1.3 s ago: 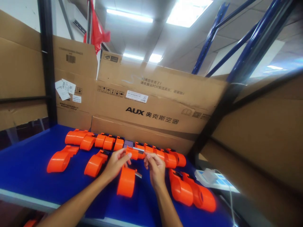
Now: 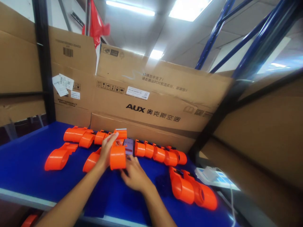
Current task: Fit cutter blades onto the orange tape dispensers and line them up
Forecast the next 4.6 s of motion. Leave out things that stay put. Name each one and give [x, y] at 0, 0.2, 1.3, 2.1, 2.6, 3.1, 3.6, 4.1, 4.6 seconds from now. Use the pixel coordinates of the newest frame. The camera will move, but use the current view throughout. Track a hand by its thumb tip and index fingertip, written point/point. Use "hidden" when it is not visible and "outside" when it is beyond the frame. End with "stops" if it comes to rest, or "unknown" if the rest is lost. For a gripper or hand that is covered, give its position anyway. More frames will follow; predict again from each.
orange tape dispenser: [118, 153] [119, 154] [126, 165] [133, 175] [132, 176] [130, 176] stops
thin steel cutter blade: [121, 130] [122, 131] [131, 139] hidden hidden hidden hidden hidden hidden
dark shiny metal plate: hidden hidden hidden [140, 150] [136, 149] [134, 149] stops
left hand: [117, 133]/[119, 140] [119, 134]/[120, 140] [128, 143]/[128, 144] [137, 156]/[137, 148] [137, 155]/[136, 149] [136, 153]/[135, 150] stops
right hand: [123, 170]/[117, 165] [122, 172]/[117, 170] [125, 168]/[125, 161] [143, 155]/[143, 147] [150, 154]/[150, 146] [153, 155]/[152, 165] [151, 155]/[150, 163] [148, 176]/[143, 167] [147, 161]/[146, 156]

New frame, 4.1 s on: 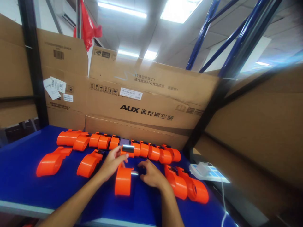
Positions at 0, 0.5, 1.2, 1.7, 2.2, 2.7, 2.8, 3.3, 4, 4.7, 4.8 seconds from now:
orange tape dispenser: [124, 176] [124, 176] [123, 175] [123, 175] [124, 176] [123, 181] [123, 184] [122, 184] [117, 170] [122, 185] [120, 192]
dark shiny metal plate: [128, 149] [128, 149] [126, 148] [126, 148] [126, 148] [131, 152] [131, 154] hidden hidden hidden hidden
blue plastic side cap: hidden [144, 159] [137, 150] [135, 153] [134, 153] [136, 156] [137, 158] [133, 156] [117, 146] [129, 158] [132, 165]
left hand: [129, 153]/[129, 149] [129, 154]/[128, 150] [128, 151]/[127, 150] [128, 152]/[127, 151] [128, 152]/[128, 150] [130, 155]/[129, 145] [131, 158]/[130, 145] [132, 159]/[135, 153] [116, 141]/[125, 145] [129, 156]/[133, 158] [131, 160]/[133, 162]
right hand: [144, 175]/[138, 166] [141, 160]/[141, 156] [139, 152]/[138, 148] [135, 157]/[136, 158] [135, 158]/[134, 154] [141, 154]/[139, 146] [141, 153]/[138, 145] [136, 156]/[136, 152] [137, 171]/[137, 168] [144, 155]/[147, 158] [144, 155]/[148, 158]

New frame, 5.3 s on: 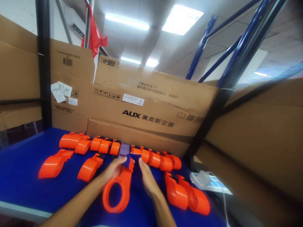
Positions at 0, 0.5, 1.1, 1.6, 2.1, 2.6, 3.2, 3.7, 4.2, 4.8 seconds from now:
orange tape dispenser: [119, 188] [132, 180] [134, 173] [126, 160] [123, 160] [123, 159] [136, 156] [131, 158] [120, 151] [68, 164]
dark shiny metal plate: hidden hidden hidden hidden hidden hidden [133, 144] [146, 143] [135, 136] hidden
blue plastic side cap: [137, 158] [139, 155] [136, 161] [134, 165] [133, 166] [133, 166] [143, 159] [148, 149] [138, 141] hidden
left hand: [127, 156]/[135, 159] [127, 159]/[128, 153] [127, 161]/[126, 149] [128, 162]/[125, 148] [127, 160]/[123, 152] [127, 159]/[122, 152] [131, 166]/[128, 146] [132, 167]/[127, 145] [119, 153]/[116, 140] [68, 166]/[72, 152]
right hand: [140, 158]/[132, 156] [141, 161]/[140, 151] [135, 166]/[135, 154] [131, 169]/[136, 153] [131, 171]/[133, 155] [131, 170]/[133, 155] [139, 163]/[145, 149] [146, 157]/[136, 150] [151, 154]/[142, 150] [153, 154]/[142, 155]

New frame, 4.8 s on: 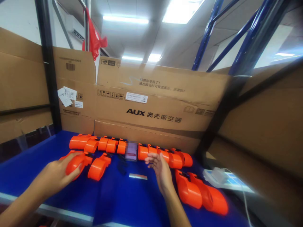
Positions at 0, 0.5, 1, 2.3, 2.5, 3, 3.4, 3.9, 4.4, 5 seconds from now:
orange tape dispenser: [78, 164] [88, 166] stops
orange tape dispenser: [67, 158] [67, 158] [67, 165] [146, 163] [143, 172] [126, 165] [124, 163] [123, 164] [125, 165] [133, 177]
thin steel cutter blade: [138, 177] [138, 177] [138, 177] [138, 177] [138, 177] [138, 177] [135, 174] [135, 174] [135, 176] [153, 155]
left hand: [78, 166]/[81, 153] [88, 170]/[92, 155] [71, 160]/[72, 158] [145, 161]/[148, 149] [141, 155]/[144, 146] [128, 146]/[128, 147] [126, 145]/[124, 147] [126, 145]/[124, 146] [127, 146]/[127, 146] [136, 153]/[136, 150]
right hand: [160, 152]/[149, 153] [161, 153]/[150, 155] [162, 153]/[151, 155] [159, 152]/[155, 158] [154, 153]/[150, 156] [145, 168]/[143, 166] [140, 174]/[138, 175] [138, 172]/[138, 173] [140, 172]/[138, 171] [153, 156]/[155, 149]

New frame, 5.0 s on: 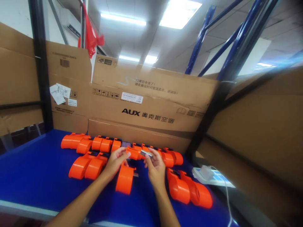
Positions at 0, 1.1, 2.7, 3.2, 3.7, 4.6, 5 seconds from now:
thin steel cutter blade: [147, 153] [144, 154] [134, 150] [128, 144] hidden hidden hidden
right hand: [146, 154]/[148, 148] [143, 156]/[145, 150] [141, 158]/[139, 151] [138, 160]/[135, 151] [120, 180]/[118, 178] [141, 156]/[144, 153] [140, 157]/[141, 153]

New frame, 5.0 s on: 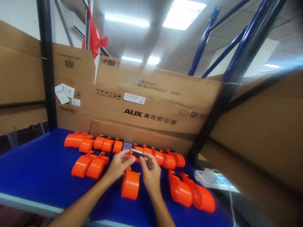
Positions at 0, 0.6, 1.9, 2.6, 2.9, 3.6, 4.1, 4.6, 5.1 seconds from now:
orange tape dispenser: [131, 179] [130, 181] [129, 180] [123, 171] [124, 173] [126, 177] [128, 177] stops
dark shiny metal plate: [137, 153] [136, 155] [134, 154] [126, 147] [128, 149] [131, 152] stops
left hand: [135, 158]/[134, 152] [135, 161]/[135, 152] [133, 158]/[132, 153] [126, 150]/[126, 146] [129, 152]/[128, 148] [131, 154]/[130, 149] [132, 156]/[130, 150] [132, 157]/[132, 153] [133, 157]/[131, 153]
right hand: [141, 157]/[143, 153] [139, 159]/[141, 154] [150, 158]/[155, 158] [149, 164]/[147, 162] [148, 170]/[148, 167] [142, 171]/[142, 166] [145, 159]/[144, 156] [144, 159]/[144, 156] [139, 162]/[140, 165]

